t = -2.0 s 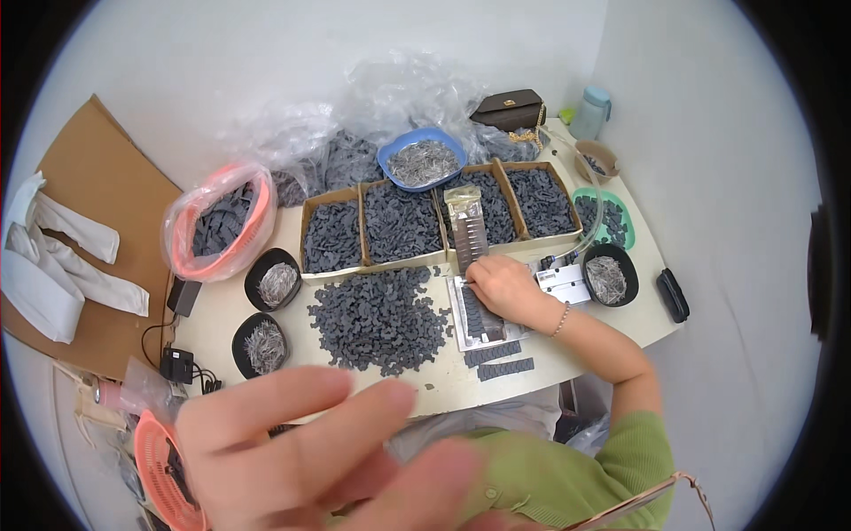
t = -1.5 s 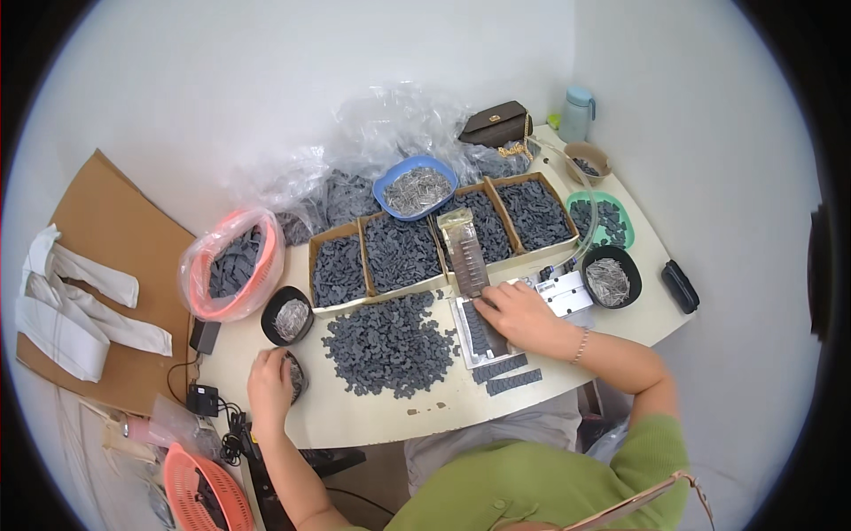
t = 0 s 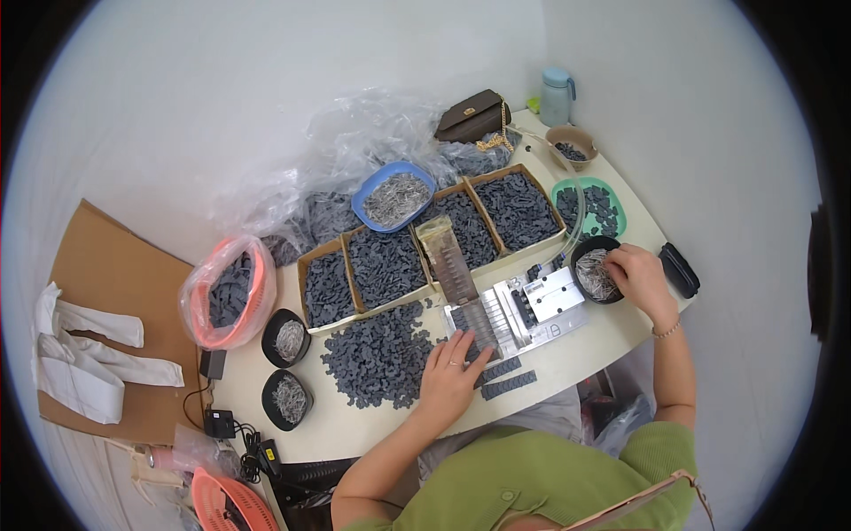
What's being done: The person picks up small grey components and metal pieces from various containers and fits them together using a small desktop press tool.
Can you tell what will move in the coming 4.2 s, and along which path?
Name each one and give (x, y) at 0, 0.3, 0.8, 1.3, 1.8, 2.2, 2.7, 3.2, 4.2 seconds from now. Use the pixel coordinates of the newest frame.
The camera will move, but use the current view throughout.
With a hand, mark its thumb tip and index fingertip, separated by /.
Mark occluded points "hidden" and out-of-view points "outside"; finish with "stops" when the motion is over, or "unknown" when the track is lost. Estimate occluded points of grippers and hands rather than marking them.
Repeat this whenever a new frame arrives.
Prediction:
left hand: (473, 371)/(482, 343) (492, 376)/(471, 329) (302, 338)/(299, 327) (290, 335)/(286, 334) (464, 352)/(472, 342) (474, 356)/(484, 340) (470, 350)/(454, 314) (476, 348)/(460, 312) unknown
right hand: (613, 269)/(613, 264) (519, 337)/(503, 330) (499, 316)/(486, 317) (412, 205)/(411, 199) (415, 191)/(419, 191) (433, 212)/(439, 212) (481, 315)/(476, 306) (489, 317)/(477, 307) (502, 335)/(486, 320)

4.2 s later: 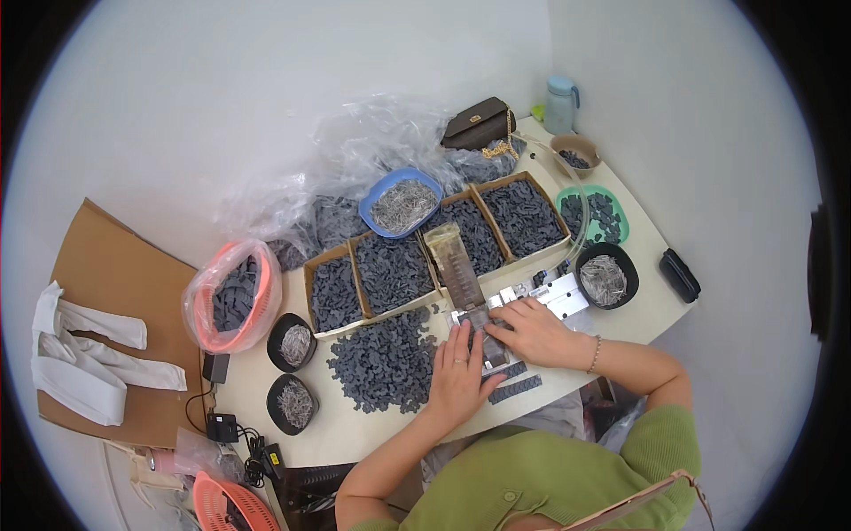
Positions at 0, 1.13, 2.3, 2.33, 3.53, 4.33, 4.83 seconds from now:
right hand: (508, 340)/(492, 326) (516, 341)/(493, 333) (431, 205)/(433, 198) (431, 204)/(432, 197) (486, 319)/(484, 313) (500, 292)/(486, 285) (484, 275)/(472, 267)

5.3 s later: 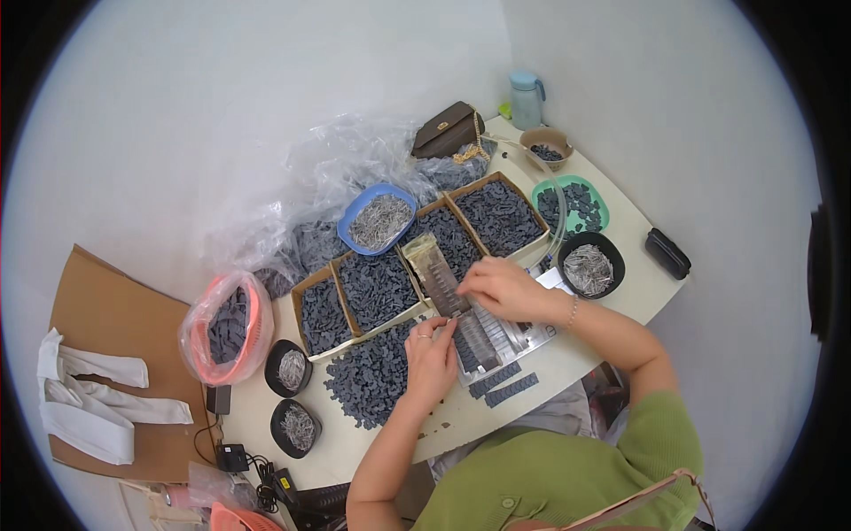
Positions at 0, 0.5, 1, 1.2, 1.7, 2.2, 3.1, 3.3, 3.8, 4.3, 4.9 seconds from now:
hinged metal press lid with taped end: (435, 275) (435, 275) (436, 274) (443, 285) (473, 343) (473, 338) (435, 274) stops
assembled grey link strip: (464, 349) (464, 349) (464, 349) (464, 349) hidden hidden (463, 341) (330, 303) hidden hidden hidden
left hand: (452, 345)/(457, 322) (458, 350)/(455, 326) (470, 355)/(461, 326) (441, 361)/(425, 332) (434, 385)/(425, 360) (448, 383)/(445, 369) (444, 343)/(440, 341) (304, 309)/(303, 309) (330, 299)/(327, 295) (329, 298)/(331, 289) (466, 373)/(465, 361)
right hand: (477, 298)/(464, 294) (491, 332)/(474, 324) (447, 253)/(434, 229) (431, 265)/(422, 235) (499, 391)/(486, 381) (496, 367)/(480, 363) (489, 235)/(484, 234) (497, 225)/(493, 224) (485, 258)/(474, 257) (482, 308)/(465, 302) (487, 345)/(483, 341)

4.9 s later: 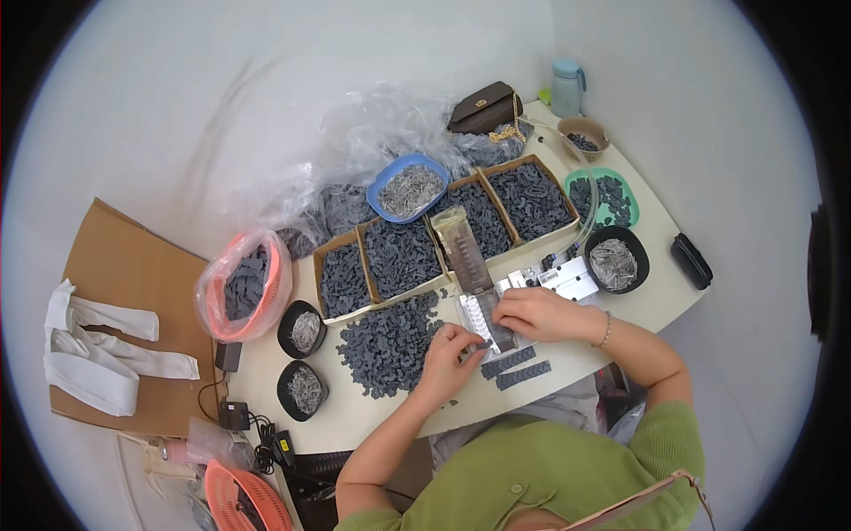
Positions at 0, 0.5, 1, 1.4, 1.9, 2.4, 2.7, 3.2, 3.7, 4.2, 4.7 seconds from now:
left hand: (480, 353)/(481, 340) (490, 364)/(491, 344) (408, 285)/(409, 276) (413, 254)/(413, 250) (472, 334)/(470, 326) (478, 362)/(476, 347) (435, 327)/(436, 319) (468, 330)/(474, 322) (486, 347)/(483, 336) (409, 327)/(409, 325) (446, 322)/(455, 316)
right hand: (504, 327)/(502, 321) (498, 333)/(491, 327) (505, 367)/(488, 352) (507, 261)/(497, 253) (487, 229)/(487, 226) (495, 330)/(491, 323) (505, 345)/(487, 333) (506, 315)/(492, 307) (475, 314)/(464, 307) (453, 307)/(450, 303) (495, 335)/(488, 323)

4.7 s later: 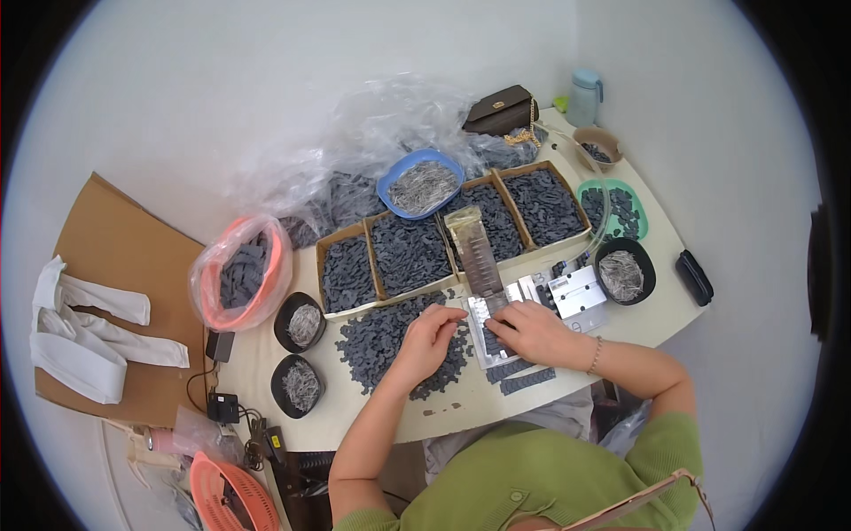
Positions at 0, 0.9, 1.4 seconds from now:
left hand: (453, 323)/(462, 317) (444, 343)/(440, 336) (471, 327)/(474, 316)
right hand: (501, 339)/(494, 326) (462, 333)/(453, 327) (499, 310)/(495, 303)

